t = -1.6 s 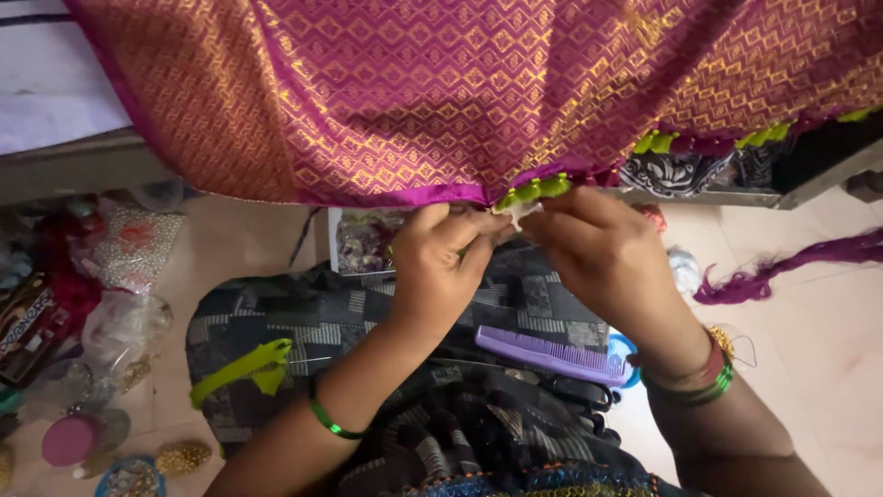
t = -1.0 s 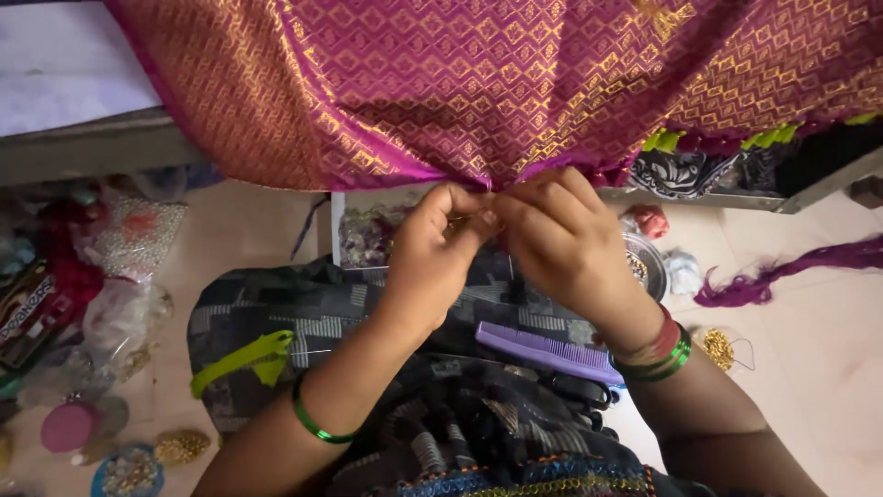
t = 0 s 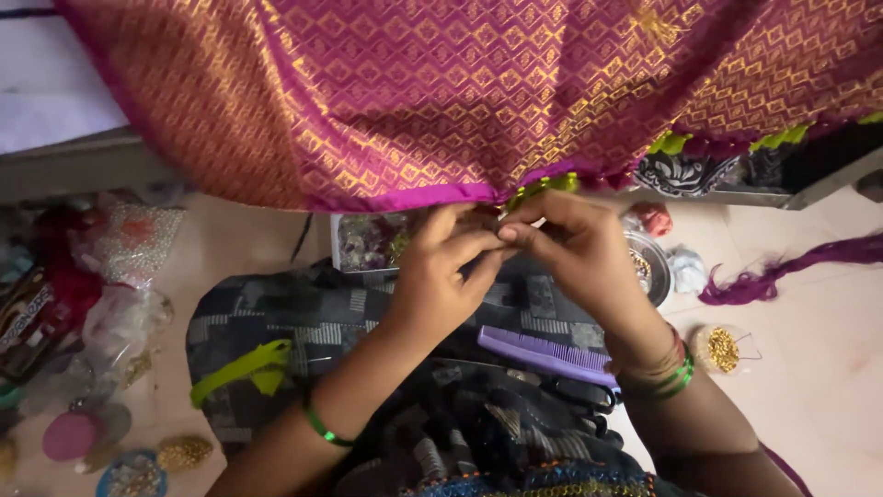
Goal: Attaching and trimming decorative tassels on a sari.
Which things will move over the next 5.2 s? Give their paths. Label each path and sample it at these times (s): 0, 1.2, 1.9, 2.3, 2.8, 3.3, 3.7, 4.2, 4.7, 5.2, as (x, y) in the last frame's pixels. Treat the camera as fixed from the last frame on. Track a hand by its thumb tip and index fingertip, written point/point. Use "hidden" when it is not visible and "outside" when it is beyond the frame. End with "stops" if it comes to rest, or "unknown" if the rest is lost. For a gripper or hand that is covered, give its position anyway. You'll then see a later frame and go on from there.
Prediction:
magenta and gold sari: (483, 97) (478, 94) (468, 91) (471, 92) (477, 88) (479, 95) (476, 93) (511, 74) (512, 74) (489, 67)
black-handled scissors: (560, 389) (560, 389) (560, 389) (560, 389) (560, 389) (560, 389) (535, 392) (610, 430) (606, 304) (632, 302)
magenta tassel thread bundle: hidden hidden hidden hidden (481, 226) (481, 226) (481, 226) (501, 222) (496, 210) (491, 199)
gold thread strand: (502, 218) hidden (471, 180) (500, 223) (509, 212) (490, 233) (477, 211) (495, 175) (488, 194) hidden
left hand: (507, 251)/(504, 235) (466, 194)/(466, 199) (473, 209)/(472, 209) (493, 216)/(488, 215) (470, 210)/(466, 209) (479, 245)/(478, 238) (467, 232)/(460, 228) (485, 178)/(480, 181) (472, 201)/(469, 206) (470, 167)/(466, 135)
right hand: (510, 234)/(511, 228) (542, 223)/(518, 201) (491, 201)/(483, 183) (512, 209)/(506, 195) (546, 212)/(551, 209) (502, 251)/(503, 250) (546, 397)/(538, 380) (621, 450)/(599, 426) (640, 365)/(634, 353) (642, 355)/(654, 337)

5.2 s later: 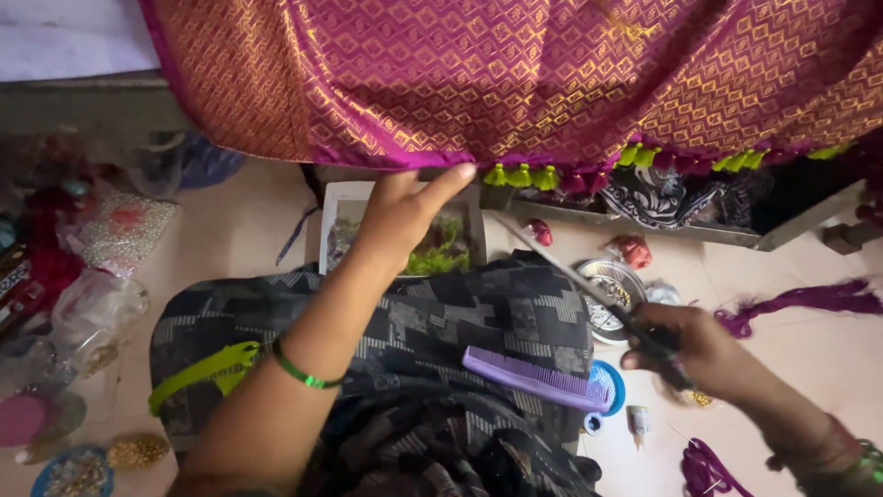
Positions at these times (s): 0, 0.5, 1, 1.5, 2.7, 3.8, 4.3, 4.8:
magenta and gold sari: (490, 80) (506, 84) (501, 90) (501, 90) (513, 102) (510, 116) (502, 124) (504, 124)
black-handled scissors: (614, 313) (623, 255) (599, 239) (557, 416) (542, 406) hidden hidden hidden
magenta tassel thread bundle: (484, 202) (481, 194) (484, 212) (431, 246) (495, 246) (504, 252) (502, 264) (493, 269)
left hand: (466, 172)/(465, 143) (481, 197)/(489, 196) (478, 205)/(486, 206) (430, 220)/(444, 219) (489, 226)/(484, 203) (484, 238)/(492, 220) (484, 244)/(495, 227) (492, 247)/(497, 234)
right hand: (622, 369)/(634, 352) (631, 316)/(654, 278) (607, 294)/(627, 255) (580, 440)/(552, 425) (536, 235)/(534, 225) (519, 245)/(524, 234) (521, 250)/(529, 237) (522, 250)/(534, 237)

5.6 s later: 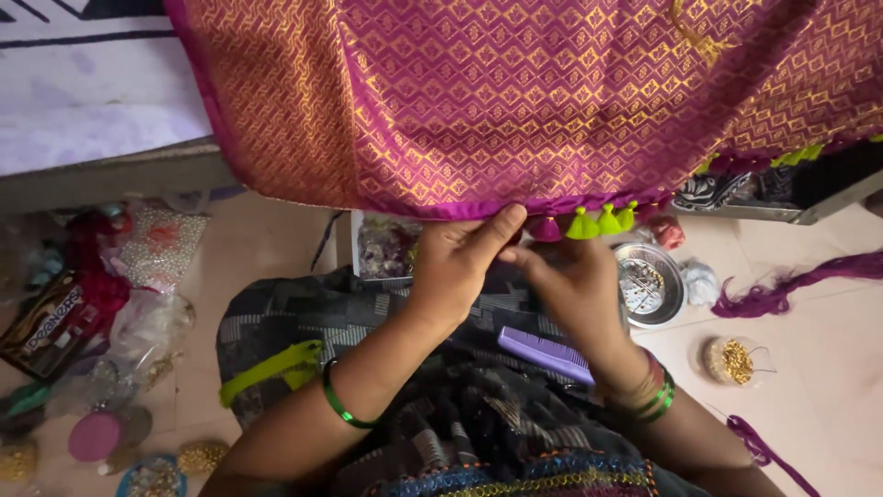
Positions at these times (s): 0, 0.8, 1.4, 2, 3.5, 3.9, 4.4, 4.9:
magenta and gold sari: (517, 102) (525, 89) (527, 92) (512, 94) (511, 127) (519, 123) (520, 112) (519, 100)
purple comb: (549, 356) (549, 356) (549, 356) (549, 356) (549, 356) (549, 352) (584, 221) (558, 247)
magenta tassel thread bundle: (508, 265) (521, 243) (539, 200) (515, 225) (507, 244) (504, 238) (499, 230) (490, 227)
sewing needle: hidden (547, 195) (629, 181) hidden hidden hidden hidden hidden
left hand: (512, 215)/(523, 228) (511, 211)/(522, 221) (513, 206)/(533, 214) (505, 221)/(527, 229) (515, 208)/(507, 194) (517, 195)/(518, 175) (499, 192)/(511, 206) (501, 198)/(514, 213)
right hand: (514, 254)/(531, 237) (570, 207)/(593, 206) (636, 172)/(647, 163) (501, 344)/(526, 305) (514, 229)/(506, 239) (581, 386)/(561, 343) (596, 229)/(572, 198) (571, 251)/(549, 232)

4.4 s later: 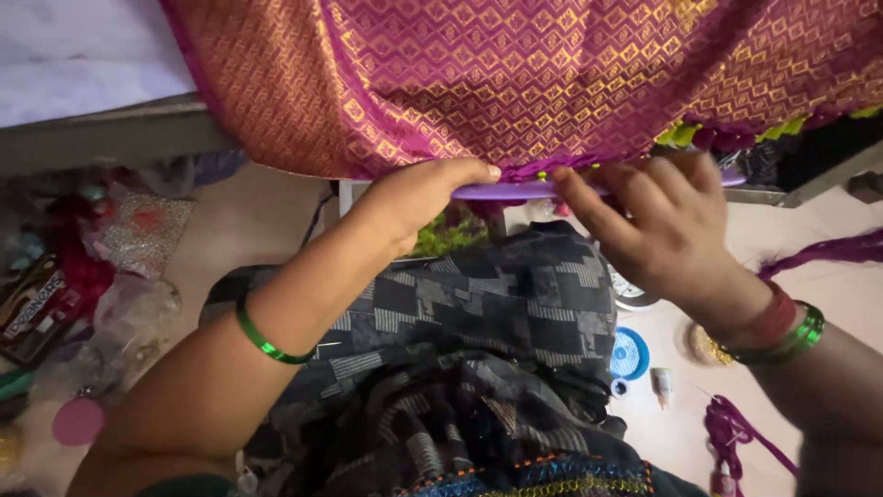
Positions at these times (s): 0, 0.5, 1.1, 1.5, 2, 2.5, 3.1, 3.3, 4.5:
magenta and gold sari: (510, 83) (510, 70) (510, 84) (502, 71) (521, 64) (510, 64) (510, 59) (517, 62) (503, 79)
purple comb: (586, 186) (552, 222) (553, 259) (473, 316) stops
magenta tassel thread bundle: (486, 208) (477, 204) (481, 212) (486, 196) (506, 200) (508, 204) (509, 202) (507, 200) hidden
gold thread strand: hidden hidden hidden hidden hidden hidden (641, 66) (549, 149) hidden
left hand: (487, 168)/(499, 183) (488, 174)/(501, 191) (493, 180)/(492, 184) (486, 212)/(495, 212) (505, 201)/(506, 194) (494, 196)/(504, 194) (493, 193)/(502, 191) (495, 189)/(507, 191) (475, 204)/(488, 203)
right hand: (586, 207)/(564, 172) (559, 231)/(538, 210) (546, 263)/(534, 257) (503, 245)/(501, 216) (508, 206)/(491, 209) (655, 112)/(667, 86) (626, 118)/(636, 126) (545, 219)/(536, 198) (481, 262)/(463, 206)

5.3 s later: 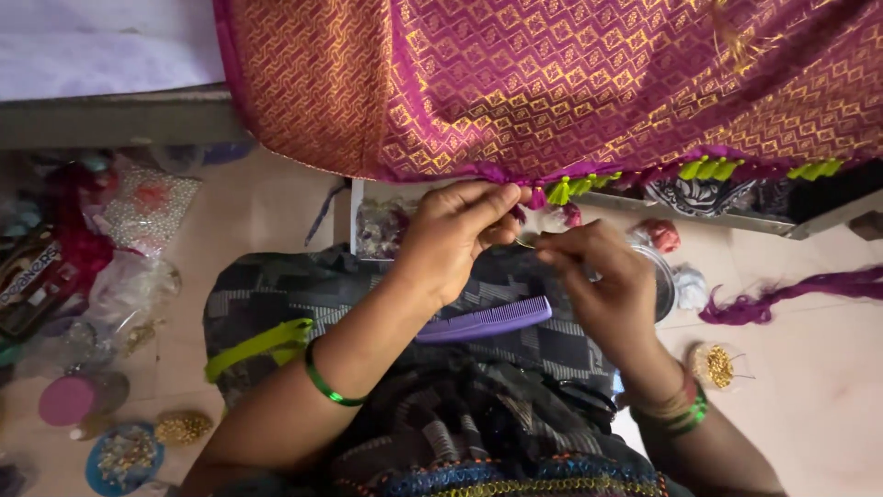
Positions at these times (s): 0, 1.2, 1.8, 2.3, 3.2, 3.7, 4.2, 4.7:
magenta and gold sari: (538, 86) (571, 58) (566, 70) (554, 78) (569, 71) (575, 75) (557, 78) (554, 79)
gold thread strand: (526, 244) hidden hidden hidden hidden hidden (522, 198) (514, 196)
left hand: (506, 193)/(521, 195) (500, 201)/(500, 194) (507, 208)/(511, 200) (492, 211)/(482, 204) (504, 208)/(505, 199) (509, 205)/(506, 194) (517, 213)/(503, 201) (507, 200)/(499, 191)
right hand: (549, 256)/(545, 241) (502, 193)/(474, 174) (523, 212)/(517, 187) (513, 195)/(481, 179) (570, 237)/(544, 224) (523, 185)/(512, 169) (540, 193)/(532, 196) (528, 196)/(528, 204)

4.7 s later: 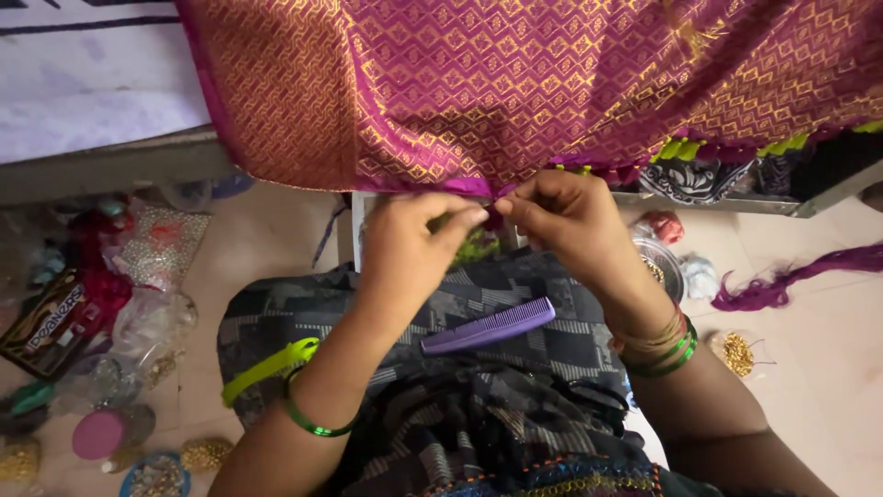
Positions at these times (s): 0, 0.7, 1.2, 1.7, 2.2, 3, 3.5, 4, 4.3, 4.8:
magenta and gold sari: (517, 90) (499, 90) (509, 90) (494, 96) (502, 98) (491, 96) (496, 93) (497, 88) (487, 92) (477, 104)
gold thread strand: (490, 207) (488, 209) hidden hidden hidden (490, 213) (487, 208) (481, 209) (467, 209) (484, 215)
left hand: (482, 212)/(475, 203) (499, 226)/(491, 220) (492, 231)/(490, 227) (470, 235)/(472, 224) (492, 253)/(501, 234) (461, 217)/(473, 199) (456, 207)/(456, 197) (462, 215)/(454, 215) (441, 202)/(441, 206) (477, 221)/(471, 219)
right hand: (505, 206)/(507, 213) (506, 208)/(511, 197) (512, 211)/(510, 198) (495, 223)/(477, 206) (517, 189)/(510, 187) (514, 219)/(516, 211) (543, 230)/(506, 215) (524, 220)/(501, 201) (521, 227)/(493, 214) (496, 206)/(490, 197)

